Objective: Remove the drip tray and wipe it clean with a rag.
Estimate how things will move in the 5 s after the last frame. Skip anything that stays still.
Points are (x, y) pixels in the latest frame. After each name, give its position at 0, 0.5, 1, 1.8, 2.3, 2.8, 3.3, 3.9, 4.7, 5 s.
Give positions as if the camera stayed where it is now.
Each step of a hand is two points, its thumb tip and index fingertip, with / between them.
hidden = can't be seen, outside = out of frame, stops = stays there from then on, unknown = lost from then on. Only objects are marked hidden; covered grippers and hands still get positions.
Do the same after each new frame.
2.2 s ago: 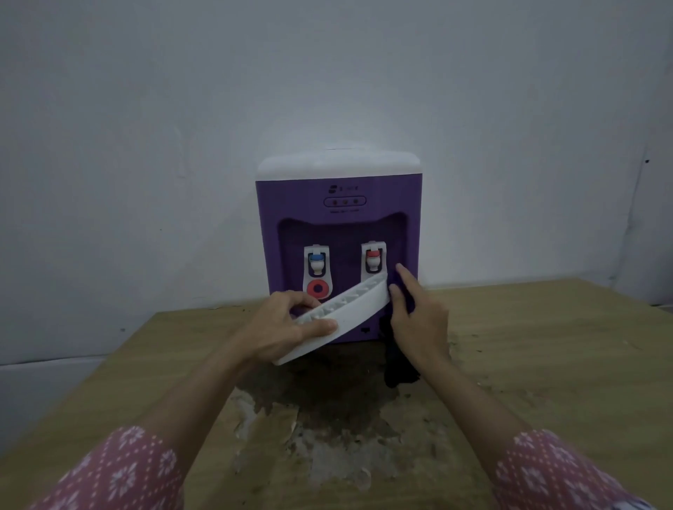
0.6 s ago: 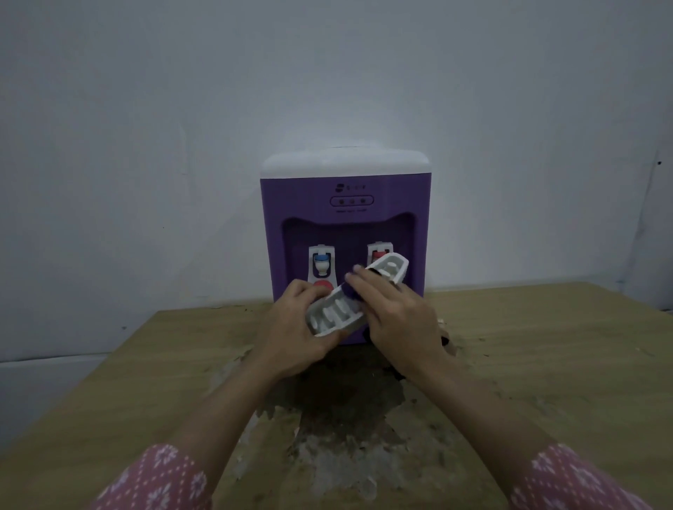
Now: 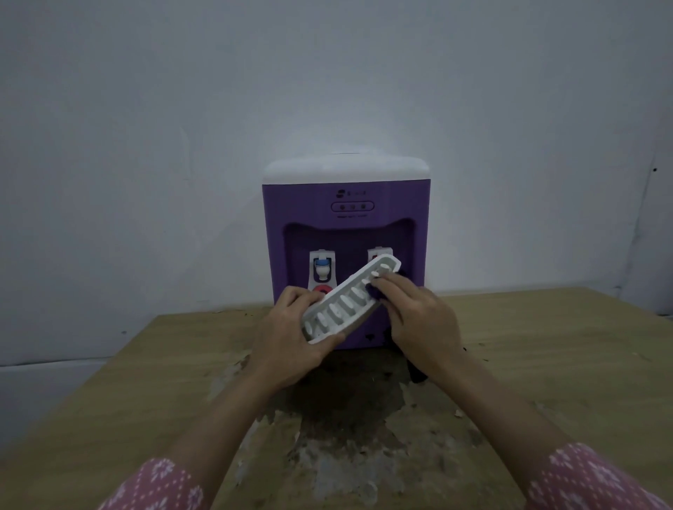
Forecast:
white plastic drip tray: (350, 301) (348, 306) (351, 317) (350, 291) (354, 278) (362, 285) (366, 284) (365, 276) (362, 266) (347, 281)
dark purple rag: (412, 363) (370, 317) (390, 340) (365, 315) (358, 305) (341, 326) (344, 326) (338, 317) (336, 310) (380, 286)
left hand: (346, 330)/(324, 286) (348, 320)/(331, 295) (351, 326)/(336, 300) (322, 291)/(334, 301) (327, 277)/(339, 287) (335, 280)/(353, 290) (338, 283)/(359, 295) (337, 275)/(354, 289) (329, 270)/(350, 283) (318, 281)/(324, 293)
right hand: (385, 299)/(374, 279) (365, 321)/(359, 289) (380, 293)/(394, 295) (363, 313)/(376, 276) (356, 313)/(362, 279) (354, 334)/(334, 307) (340, 336)/(310, 319) (334, 323)/(303, 305) (330, 314)/(303, 296) (391, 270)/(379, 242)

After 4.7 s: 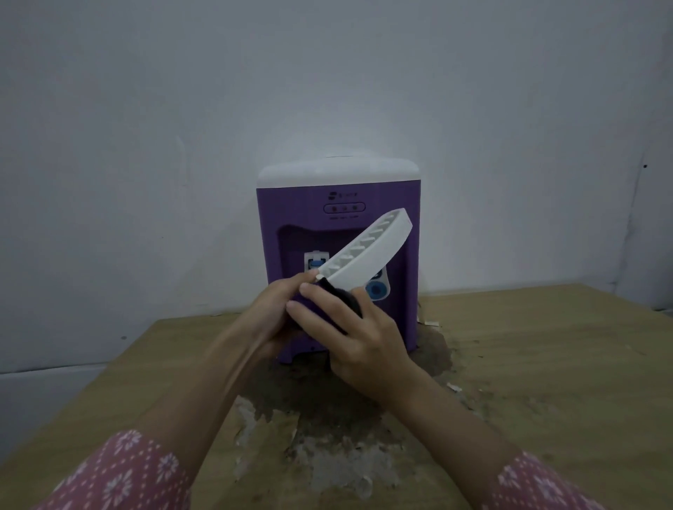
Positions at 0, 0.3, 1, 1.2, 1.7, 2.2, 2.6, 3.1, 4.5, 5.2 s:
white plastic drip tray: (353, 265) (340, 279) (336, 295) (329, 300) (334, 308) (343, 293) (347, 292) (349, 296) (384, 302) (360, 363)
dark purple rag: (328, 307) (371, 283) (379, 294) (398, 299) (417, 314) (385, 333) (349, 304) (350, 378) (362, 385) (389, 336)
left hand: (321, 269)/(342, 282) (311, 281)/(317, 292) (301, 299)/(311, 305) (288, 305)/(300, 309) (296, 311)/(307, 316) (308, 305)/(324, 299) (317, 302)/(331, 293) (320, 312)/(330, 304) (340, 351)/(350, 322) (335, 314)/(327, 291)
right hand: (322, 311)/(295, 294) (382, 268)/(369, 241) (389, 275)/(374, 247) (412, 259)/(398, 232) (431, 279)/(425, 252) (383, 311)/(385, 282) (361, 309)/(345, 284) (347, 352)/(330, 325) (384, 303)/(348, 333) (362, 331)/(364, 311)

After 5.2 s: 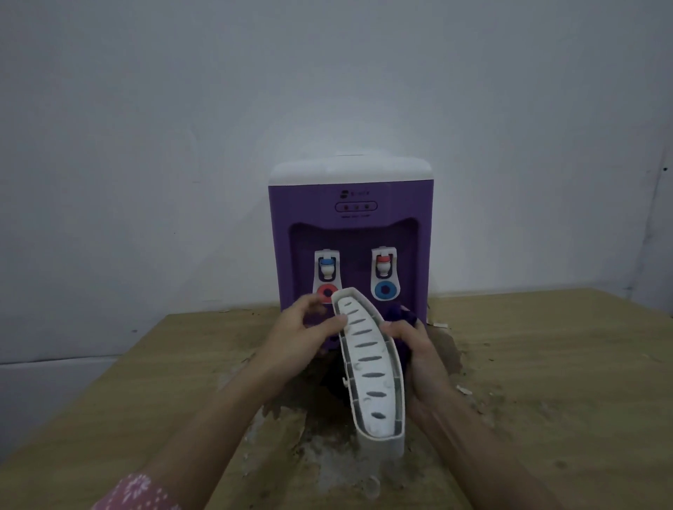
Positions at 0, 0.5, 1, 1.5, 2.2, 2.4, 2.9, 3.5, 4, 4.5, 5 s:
white plastic drip tray: (370, 363) (328, 370) (327, 368) (339, 348) (336, 365) (332, 362) (327, 346) (379, 336) (345, 348) (348, 365) (341, 371)
dark purple rag: (400, 336) (386, 350) (380, 327) (403, 339) (369, 343) (360, 352) (375, 382) (377, 405) (398, 349) (378, 290) (383, 304)
left hand: (346, 313)/(338, 290) (365, 368)/(359, 311) (363, 367)/(365, 307) (348, 381)/(360, 298) (349, 306)/(361, 313) (349, 306)/(353, 308) (333, 294)/(309, 290) (342, 305)/(339, 289) (337, 305)/(334, 279) (351, 318)/(349, 286) (353, 332)/(347, 283)
right hand: (373, 331)/(375, 311) (387, 316)/(397, 290) (391, 314)/(376, 276) (414, 306)/(405, 274) (376, 336)/(358, 298) (367, 347)/(343, 312) (350, 346)/(365, 313) (388, 341)/(383, 329) (398, 297)/(393, 273) (381, 287)/(364, 263) (378, 271)/(358, 251)

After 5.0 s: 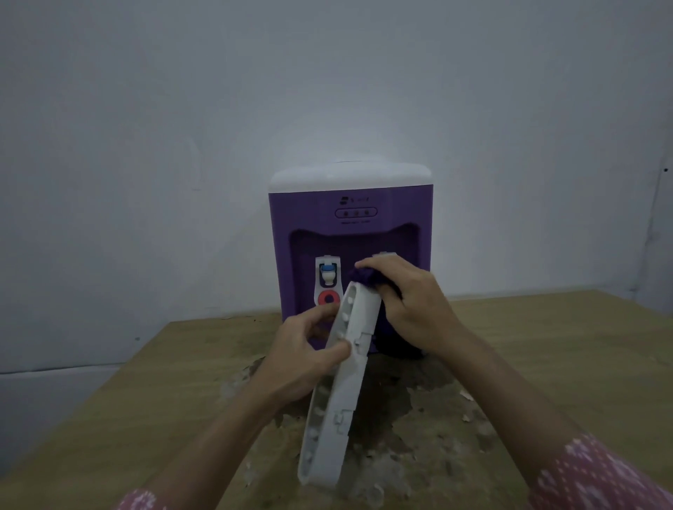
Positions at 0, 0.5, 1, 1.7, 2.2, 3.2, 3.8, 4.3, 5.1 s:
white plastic drip tray: (342, 379) (346, 375) (344, 391) (343, 377) (312, 315) (306, 297) (313, 304) (316, 318) (348, 318)
dark purple rag: (384, 310) (375, 295) (360, 323) (391, 328) (385, 333) (346, 305) (406, 350) (390, 346) (384, 399)
left hand: (354, 340)/(347, 290) (356, 329)/(348, 288) (347, 332)/(347, 303) (348, 333)/(347, 293) (291, 292)/(273, 271) (277, 278)/(265, 268) (269, 279)/(260, 275) (287, 275)/(271, 278) (325, 293)/(334, 282)
right hand: (378, 277)/(357, 258) (366, 278)/(346, 252) (367, 332)/(340, 312) (380, 271)/(359, 263) (372, 293)/(366, 265) (348, 316)/(337, 292) (406, 316)/(398, 287) (385, 335)/(369, 313) (355, 341)/(352, 328)

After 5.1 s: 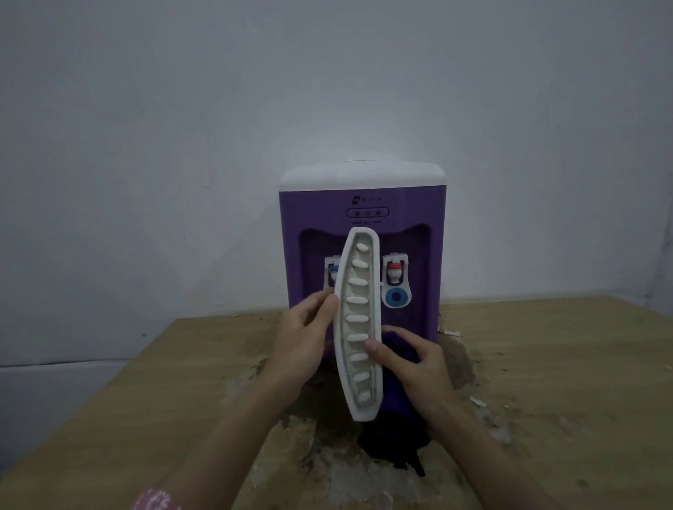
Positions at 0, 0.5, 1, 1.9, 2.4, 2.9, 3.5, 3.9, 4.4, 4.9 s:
white plastic drip tray: (359, 321) (338, 330) (335, 332) (338, 328) (338, 344) (342, 354) (350, 355) (344, 354) (338, 333) (343, 347)
dark purple rag: (395, 405) (416, 333) (373, 364) (349, 368) (392, 362) (406, 316) (391, 340) (375, 327) (391, 313) (382, 339)
left hand: (336, 295)/(345, 283) (325, 294)/(338, 284) (322, 292)/(337, 287) (326, 296)/(335, 286) (323, 311)/(334, 302) (333, 314)/(346, 305) (345, 317)/(351, 295) (345, 318)/(345, 297) (325, 296)/(340, 284) (344, 314)/(345, 288)
right hand: (366, 344)/(362, 331) (401, 308)/(399, 280) (375, 355)/(357, 334) (347, 359)/(330, 346) (378, 311)/(385, 312) (390, 290)/(385, 261) (372, 327)/(378, 295) (376, 331)/(377, 316) (391, 302)/(385, 267) (371, 328)/(368, 303)

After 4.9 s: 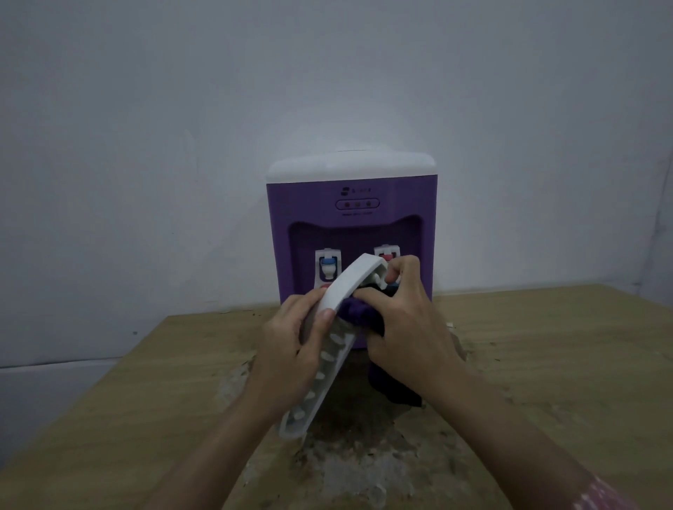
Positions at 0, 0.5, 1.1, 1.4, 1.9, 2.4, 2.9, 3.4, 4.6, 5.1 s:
white plastic drip tray: (333, 341) (334, 320) (334, 329) (335, 330) (337, 325) (330, 359) (362, 407) (358, 408) (329, 319) (325, 312)
dark purple rag: (373, 331) (393, 357) (386, 342) (384, 366) (377, 328) (381, 347) (423, 431) (431, 460) (394, 337) (370, 334)
left hand: (333, 307)/(335, 281) (323, 282)/(327, 264) (326, 292)/(329, 271) (344, 305)/(337, 277) (327, 286)/(336, 272) (313, 316)/(342, 338) (350, 356)/(375, 380) (350, 355)/(372, 387) (310, 272)/(331, 285) (304, 273)/(319, 271)
right hand: (362, 320)/(358, 295) (373, 297)/(376, 306) (359, 306)/(350, 268) (356, 316)/(365, 291) (380, 302)/(375, 269) (385, 295)/(397, 290) (412, 360)/(427, 359) (408, 471)/(412, 442) (382, 317)/(361, 294) (369, 340)/(349, 326)

